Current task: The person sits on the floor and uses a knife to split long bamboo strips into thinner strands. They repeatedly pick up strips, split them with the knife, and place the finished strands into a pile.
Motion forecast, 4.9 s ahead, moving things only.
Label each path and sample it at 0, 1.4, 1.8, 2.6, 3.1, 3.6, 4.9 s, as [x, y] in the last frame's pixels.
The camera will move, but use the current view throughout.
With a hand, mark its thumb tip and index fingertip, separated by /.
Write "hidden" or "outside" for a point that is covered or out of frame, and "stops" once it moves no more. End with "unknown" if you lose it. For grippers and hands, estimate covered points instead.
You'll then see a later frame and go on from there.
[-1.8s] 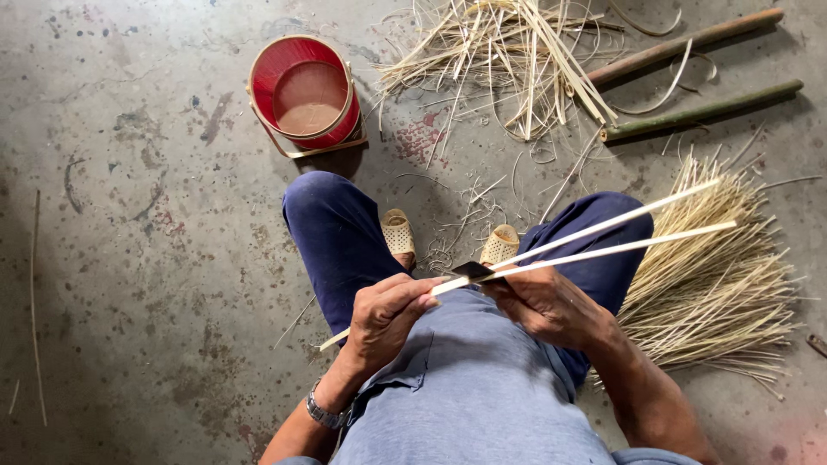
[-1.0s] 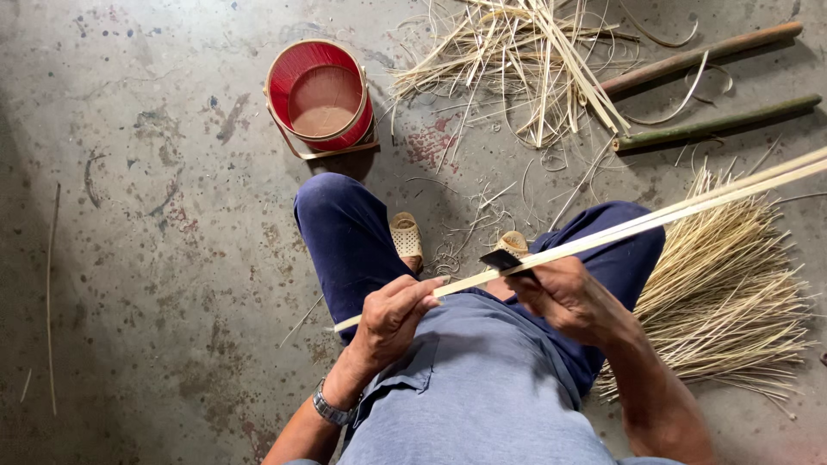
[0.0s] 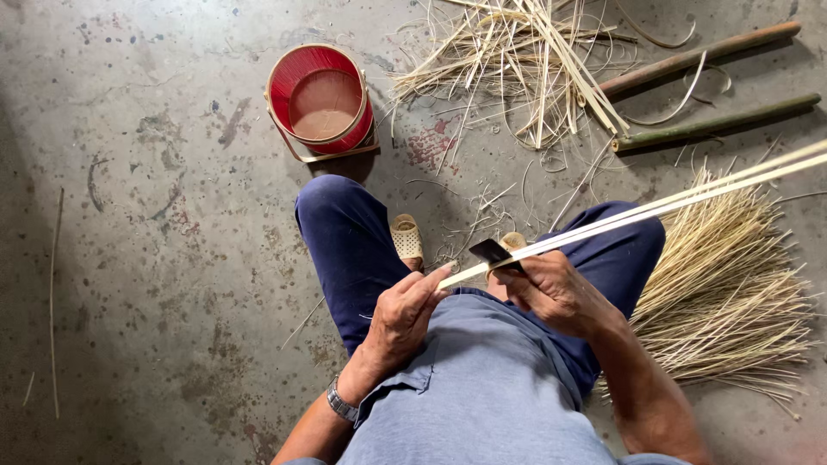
dark-bladed knife with wooden handle: [504, 264] [465, 270] [490, 263] [502, 265] [564, 239] [526, 243] [517, 251]
long pale bamboo strip: [601, 229] [631, 205] [628, 166] [649, 223] [577, 138] [552, 120] [563, 121]
long pale bamboo strip: hidden hidden hidden hidden hidden [573, 114] [621, 112]
left hand: [445, 293]/[448, 265] [446, 281]/[448, 267] [438, 298]/[444, 265] [457, 283]/[468, 276] [470, 280]/[480, 274] [473, 255]/[481, 256] [478, 256]/[478, 248]
right hand: [506, 279]/[501, 289] [469, 284]/[461, 283] [488, 274]/[489, 283] [506, 281]/[492, 276] [551, 226]/[543, 216] [498, 230]/[504, 226] [492, 240]/[489, 239]

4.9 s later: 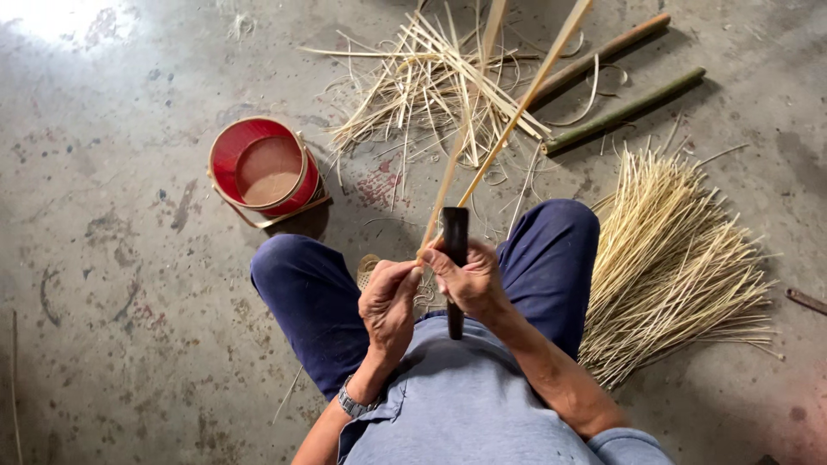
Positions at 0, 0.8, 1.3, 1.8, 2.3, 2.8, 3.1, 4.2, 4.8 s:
dark-bladed knife with wooden handle: [455, 261] [470, 241] [441, 260] [476, 237] [491, 268] [513, 284] [489, 313] [471, 335] [471, 350]
long pale bamboo strip: [463, 136] [393, 207] [235, 99] [263, 171] [289, 239] [314, 303] [330, 313] [327, 319] [323, 321]
long pale bamboo strip: [517, 116] [441, 186] stops
left hand: [420, 274]/[419, 266] [401, 265]/[403, 257] [256, 149]/[275, 121] [464, 168]/[470, 151] [491, 226]/[490, 207] [428, 306]/[432, 293] [428, 319]/[422, 301] [436, 342]/[426, 319] [428, 353]/[421, 336]
right hand: [430, 256]/[428, 255] [446, 229]/[440, 221] [425, 268]/[430, 262] [454, 246]/[453, 229] [482, 282]/[463, 273] [500, 298]/[491, 292] [472, 328]/[455, 304] [461, 343]/[439, 324] [466, 347]/[439, 332]

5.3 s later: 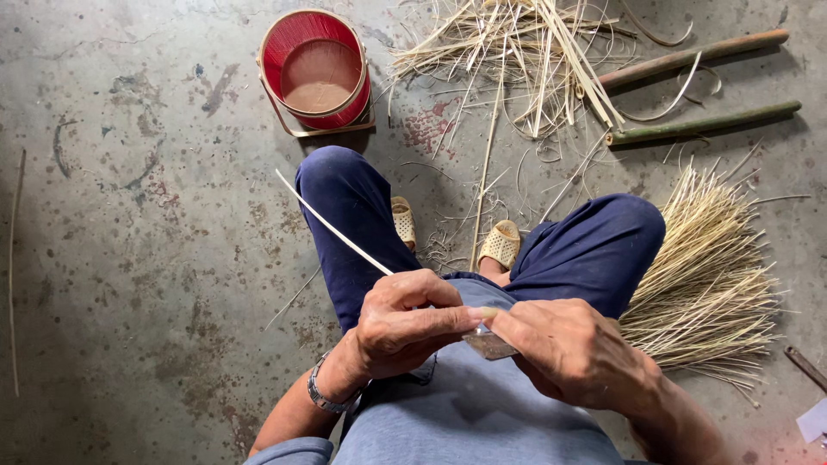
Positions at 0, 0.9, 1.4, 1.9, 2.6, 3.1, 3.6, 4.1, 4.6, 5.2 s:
dark-bladed knife with wooden handle: [510, 342] [510, 335] [507, 311] [510, 292] [512, 279] [534, 279] [495, 295] [507, 287] [492, 292] [484, 298]
long pale bamboo strip: [381, 267] [384, 271] [383, 272] [417, 291] [476, 283] [535, 277] [561, 291] [591, 273] [597, 280] [601, 278]
left hand: [475, 330]/[483, 313] [478, 331]/[482, 311] [476, 335]/[480, 287] [468, 300]/[469, 282] [462, 295]/[466, 278] [462, 287]/[464, 267] [473, 298]/[478, 281] [457, 300]/[462, 284] [471, 305]/[476, 284] [465, 305]/[471, 284]
right hand: [509, 345]/[491, 316] [505, 337]/[498, 322] [506, 332]/[506, 320] [505, 314]/[487, 299] [509, 302]/[494, 293] [523, 298]/[506, 287] [489, 309]/[478, 293] [506, 308]/[505, 297] [490, 310]/[475, 295] [481, 314]/[471, 302]

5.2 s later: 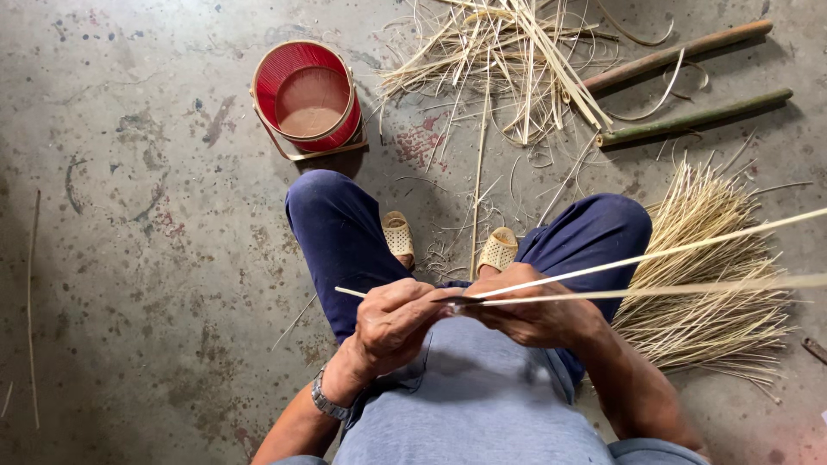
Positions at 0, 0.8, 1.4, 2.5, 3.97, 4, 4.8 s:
dark-bladed knife with wooden handle: [473, 302] [471, 300] [478, 293] [464, 296] [516, 241] [518, 241] [638, 228]
long pale bamboo strip: [581, 273] [585, 270] [609, 257] [622, 254] [516, 112] [506, 120] [428, 109]
thin bamboo strand: hidden hidden hidden hidden [607, 103] [602, 105] [701, 137]
left hand: [452, 311]/[454, 290] [451, 307]/[452, 289] [433, 307]/[436, 292] [437, 306]/[440, 290] [451, 244]/[455, 248] [450, 243]/[454, 248] [420, 232]/[430, 228]
right hand: [471, 318]/[460, 308] [471, 316]/[453, 300] [480, 313]/[473, 305] [461, 311]/[450, 304] [487, 224]/[486, 224] [488, 224]/[487, 224] [613, 197]/[615, 202]

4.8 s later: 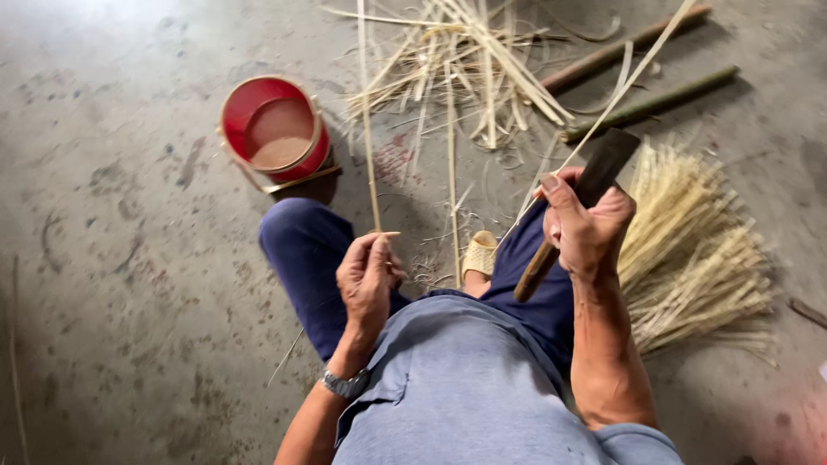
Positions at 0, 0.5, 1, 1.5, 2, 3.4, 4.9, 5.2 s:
dark-bladed knife with wooden handle: [579, 207] [637, 313] [606, 258] [492, 229] [487, 243] [478, 254] [433, 310] [433, 314]
long pale bamboo strip: [367, 123] [338, 90] [577, 155] [451, 179] [477, 58] [329, 296] [316, 311] [315, 313]
thin bamboo strand: [607, 114] [730, 195] [797, 240] [797, 240] [797, 240] hidden hidden hidden
left hand: [380, 244]/[390, 237] [403, 251]/[405, 241] [466, 281]/[469, 271] [461, 195]/[458, 139] [447, 125]/[459, 76] [424, 283]/[419, 268] [402, 327]/[390, 307] [404, 329]/[391, 310]
right hand: [552, 180]/[555, 185] [630, 276]/[632, 289] [597, 239]/[584, 212] [468, 223]/[466, 219] [454, 239]/[460, 215] [472, 261]/[451, 262] [426, 329]/[397, 308] [427, 331]/[397, 313]

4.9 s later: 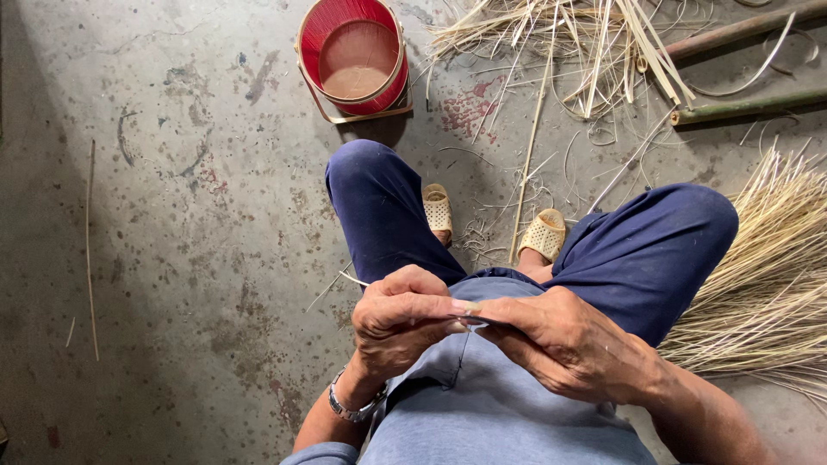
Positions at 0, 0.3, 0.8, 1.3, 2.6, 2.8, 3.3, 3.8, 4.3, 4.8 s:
dark-bladed knife with wooden handle: [504, 324] [503, 328] [504, 333] [514, 351] [492, 332] [492, 328] [493, 297] [497, 295] [525, 272] [546, 270]
long pale bamboo strip: [381, 289] [380, 291] [381, 291] [365, 282] [377, 305] [380, 307] [367, 295] [366, 287] [382, 279] [403, 262]
left hand: [464, 329]/[458, 307] [465, 331]/[458, 310] [464, 333]/[459, 315] [454, 352]/[446, 340] [471, 341]/[453, 331] [476, 342]/[461, 330] [470, 304]/[449, 234] [481, 300]/[457, 220] [485, 273]/[446, 199] [466, 238]/[459, 224]
right hand: [491, 340]/[465, 311] [491, 343]/[465, 316] [492, 347]/[472, 325] [493, 361]/[467, 324] [505, 333]/[503, 340] [504, 329]/[502, 335] [488, 311]/[472, 280] [485, 307]/[468, 286] [500, 280]/[484, 266] [523, 246]/[505, 228]

